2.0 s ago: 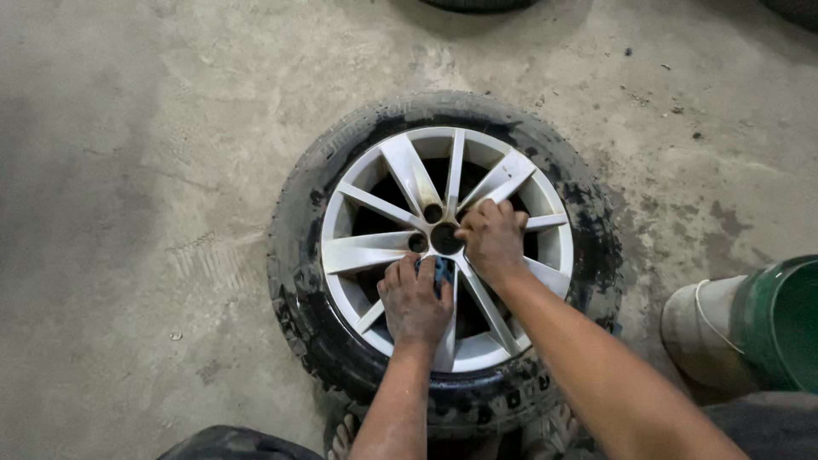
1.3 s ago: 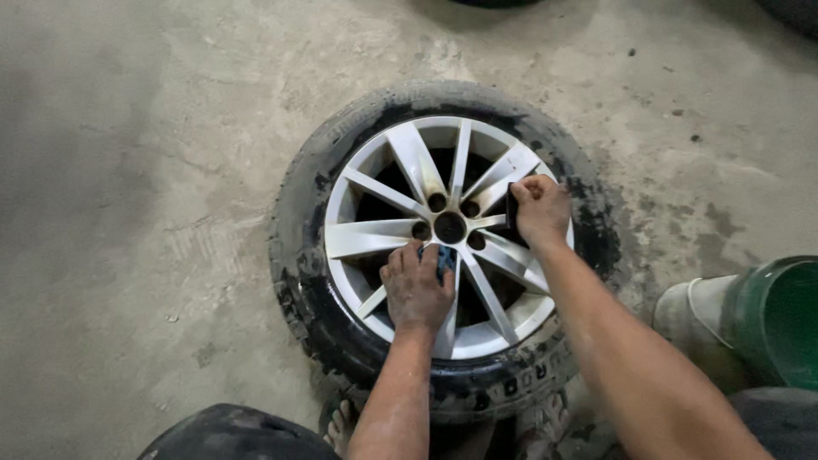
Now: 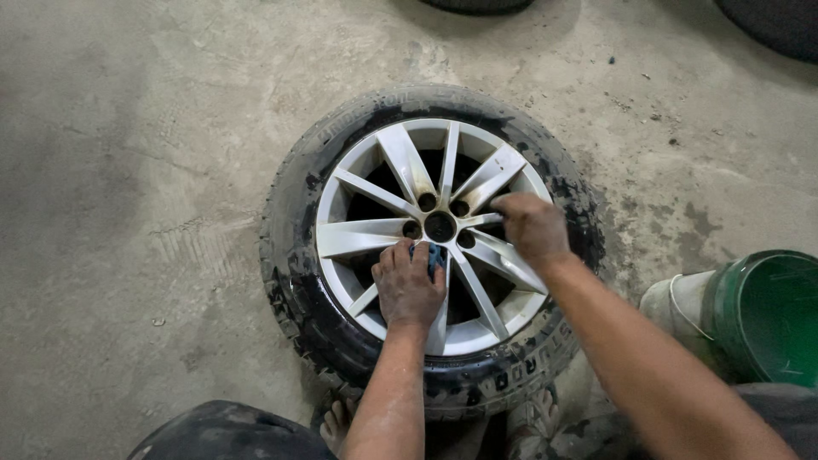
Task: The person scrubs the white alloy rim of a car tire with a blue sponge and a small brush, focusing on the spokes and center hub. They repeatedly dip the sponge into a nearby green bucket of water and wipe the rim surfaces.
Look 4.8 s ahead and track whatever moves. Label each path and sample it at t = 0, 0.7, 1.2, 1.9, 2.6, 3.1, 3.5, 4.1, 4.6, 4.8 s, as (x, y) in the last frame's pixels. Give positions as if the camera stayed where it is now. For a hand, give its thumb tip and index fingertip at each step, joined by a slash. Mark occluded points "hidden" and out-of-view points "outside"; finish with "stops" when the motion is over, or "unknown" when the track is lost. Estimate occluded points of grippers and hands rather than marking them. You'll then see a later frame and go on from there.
small black scrubbing pad: (501, 217) hidden hidden (461, 230) (465, 239) (465, 240) hidden hidden hidden hidden
right hand: (504, 205)/(493, 207) (468, 245)/(460, 218) (470, 245)/(459, 219) (460, 257)/(446, 239) (450, 259)/(439, 243) (463, 248)/(472, 242) (458, 233)/(459, 233) (447, 238)/(450, 242) (454, 239)/(452, 234) (453, 224)/(454, 219)

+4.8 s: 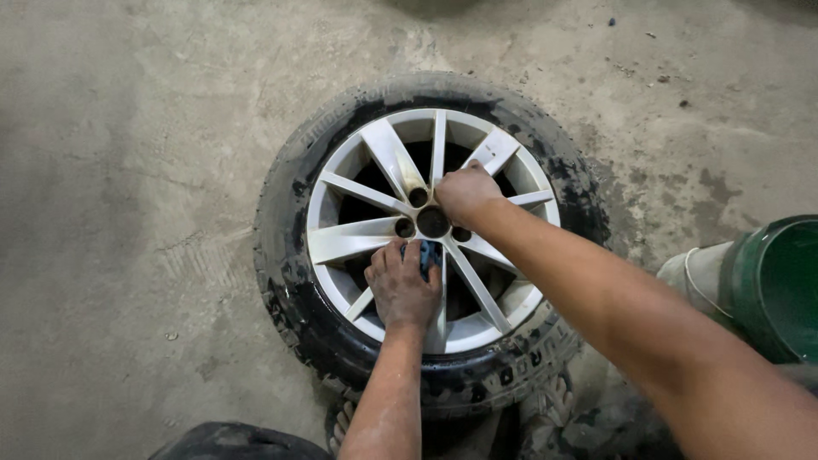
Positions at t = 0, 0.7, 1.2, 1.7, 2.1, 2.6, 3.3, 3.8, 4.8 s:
small black scrubbing pad: hidden hidden hidden hidden (472, 209) hidden hidden (457, 239) (515, 229)
right hand: (455, 213)/(456, 208) (451, 209)/(452, 207) (456, 214)/(457, 213) (460, 224)/(461, 221) (465, 226)/(470, 207) (453, 231)/(457, 230) (456, 224)/(458, 223) (451, 252)/(453, 240) (506, 229)/(506, 223)

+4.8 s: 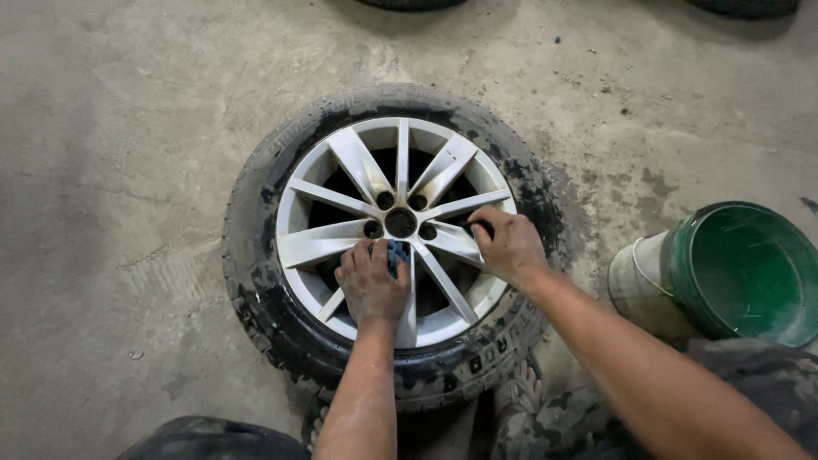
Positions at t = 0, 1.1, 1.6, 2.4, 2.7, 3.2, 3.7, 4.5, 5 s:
car wheel with white alloy rim: (400, 225) (399, 220) (379, 224) (372, 226) stops
soft blue sponge: (396, 253) (258, 316) (216, 289) (444, 243) (323, 244) (335, 267) (343, 267) stops
small black scrubbing pad: (481, 230) hidden hidden hidden hidden hidden hidden (450, 257) (444, 257)
left hand: (399, 261)/(383, 242) (246, 322)/(235, 345) (211, 289)/(198, 311) (440, 245)/(444, 241) (335, 244)/(322, 235) (346, 274)/(327, 263) (353, 273)/(335, 261) stops
right hand: (472, 230)/(472, 224) (428, 274)/(440, 264) (400, 283)/(412, 276) (427, 296)/(423, 292) (401, 271)/(386, 239) (413, 282)/(396, 251) (431, 279)/(409, 244) (460, 290)/(438, 259) (444, 280)/(431, 253)

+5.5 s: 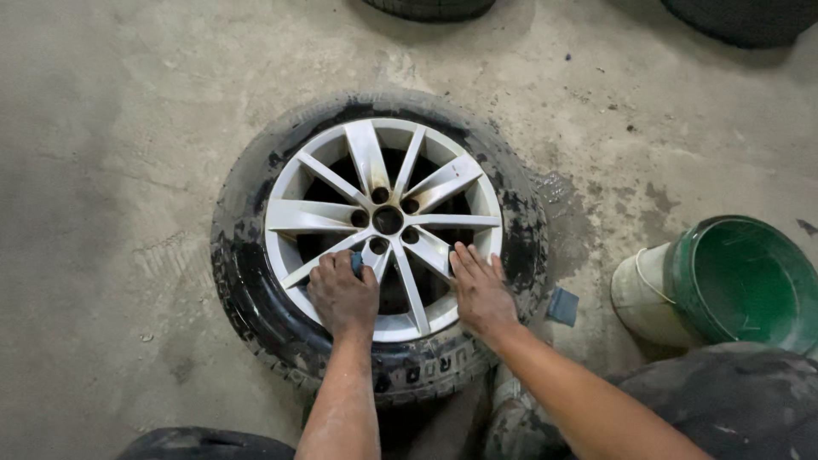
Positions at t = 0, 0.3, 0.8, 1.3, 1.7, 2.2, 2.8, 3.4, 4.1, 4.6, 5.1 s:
small black scrubbing pad: (454, 252) (449, 243) hidden hidden hidden hidden (461, 257) (467, 275) (448, 264) (450, 263) hidden
right hand: (453, 281)/(453, 252) (446, 251)/(447, 239) (453, 259)/(440, 242) (450, 258)/(444, 254) (444, 256)/(439, 249) (450, 259)/(451, 254) (467, 273)/(466, 265) (466, 292)/(469, 276) (448, 283)/(456, 267) (443, 270)/(455, 260) (473, 335)/(448, 299)

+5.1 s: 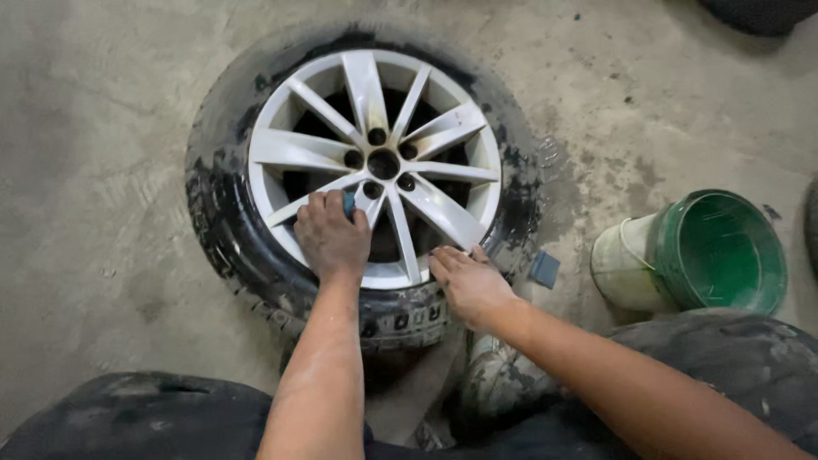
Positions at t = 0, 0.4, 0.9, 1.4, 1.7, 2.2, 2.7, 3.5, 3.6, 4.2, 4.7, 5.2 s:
small black scrubbing pad: hidden hidden hidden hidden hidden (441, 268) (442, 258) (444, 241) (461, 242) (442, 240) (446, 244) (424, 260)
right hand: (454, 293)/(432, 257) (460, 310)/(423, 265) (439, 294)/(416, 259) (434, 302)/(415, 258) (432, 303)/(411, 262) (442, 300)/(419, 271) (455, 295)/(434, 273) (469, 272)/(434, 252) (485, 270)/(438, 248) (458, 273)/(438, 252) (454, 281)/(435, 251) (440, 293)/(411, 262)

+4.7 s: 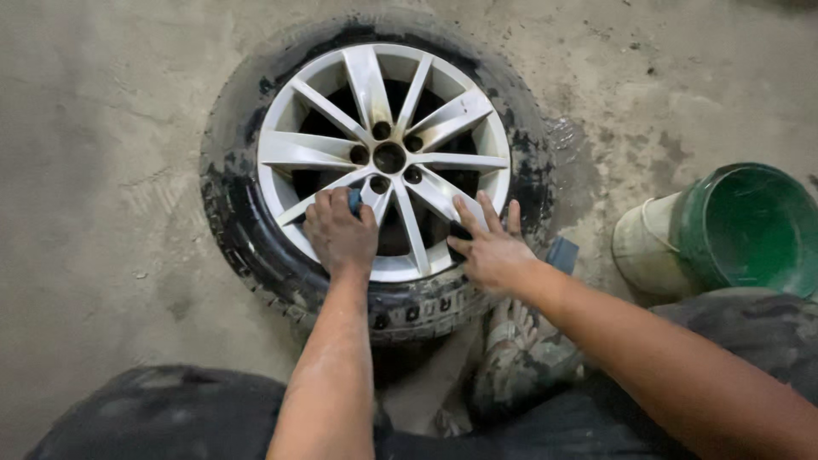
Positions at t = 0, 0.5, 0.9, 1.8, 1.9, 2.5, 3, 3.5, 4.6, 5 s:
small black scrubbing pad: (460, 233) (438, 249) hidden hidden hidden hidden hidden hidden hidden hidden
right hand: (470, 269)/(449, 240) (456, 282)/(426, 252) (448, 290)/(420, 250) (446, 291)/(420, 252) (438, 282)/(422, 248) (444, 292)/(422, 243) (456, 290)/(432, 254) (477, 298)/(442, 261) (444, 288)/(428, 249) (411, 308)/(424, 247)

